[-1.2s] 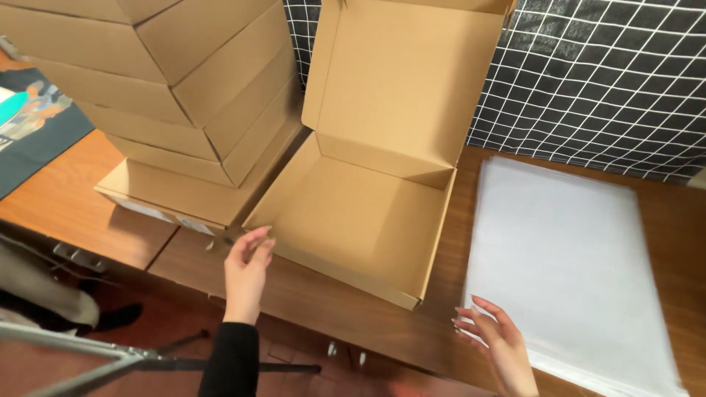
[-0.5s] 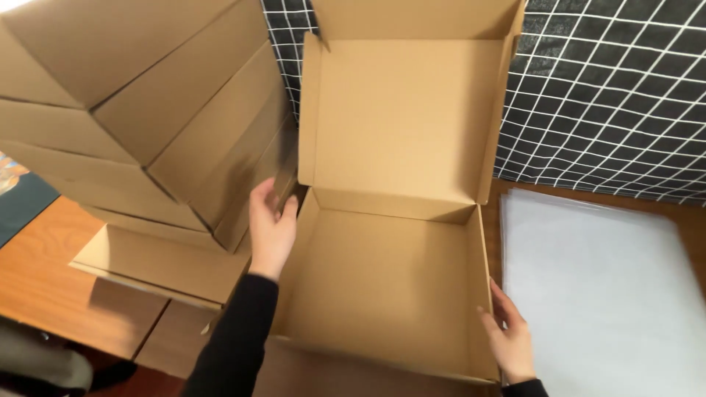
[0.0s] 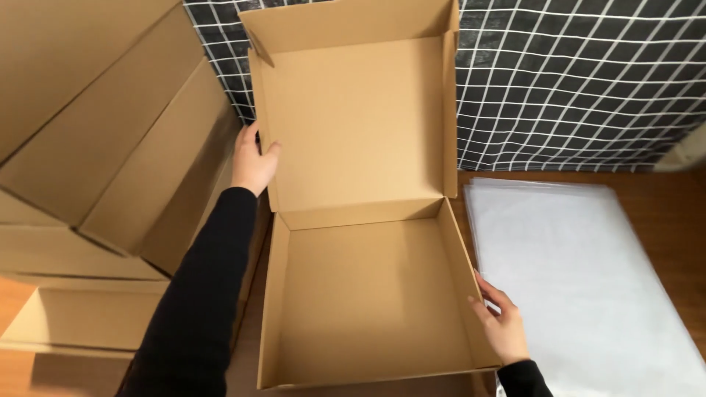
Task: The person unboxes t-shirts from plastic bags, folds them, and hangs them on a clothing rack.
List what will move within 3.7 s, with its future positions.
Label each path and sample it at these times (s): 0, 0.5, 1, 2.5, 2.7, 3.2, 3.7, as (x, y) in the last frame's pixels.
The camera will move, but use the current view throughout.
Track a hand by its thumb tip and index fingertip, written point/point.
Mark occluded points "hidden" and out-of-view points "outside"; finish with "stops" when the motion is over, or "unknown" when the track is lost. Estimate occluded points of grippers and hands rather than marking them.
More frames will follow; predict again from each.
brown cardboard mailer box: (364, 210) (353, 210) (357, 261) (351, 301) (357, 295) (357, 269) (354, 241)
left hand: (273, 141)/(261, 119) (265, 141)/(267, 129) (208, 248)/(247, 232) (243, 345)/(252, 333) (222, 326)/(239, 303) (204, 259)/(209, 244) (218, 227)/(215, 195)
right hand: (473, 300)/(477, 277) (469, 300)/(472, 277) (470, 290)/(475, 275) (501, 341)/(489, 351) (535, 326)/(531, 340) (599, 253)/(574, 214) (535, 195)/(520, 179)

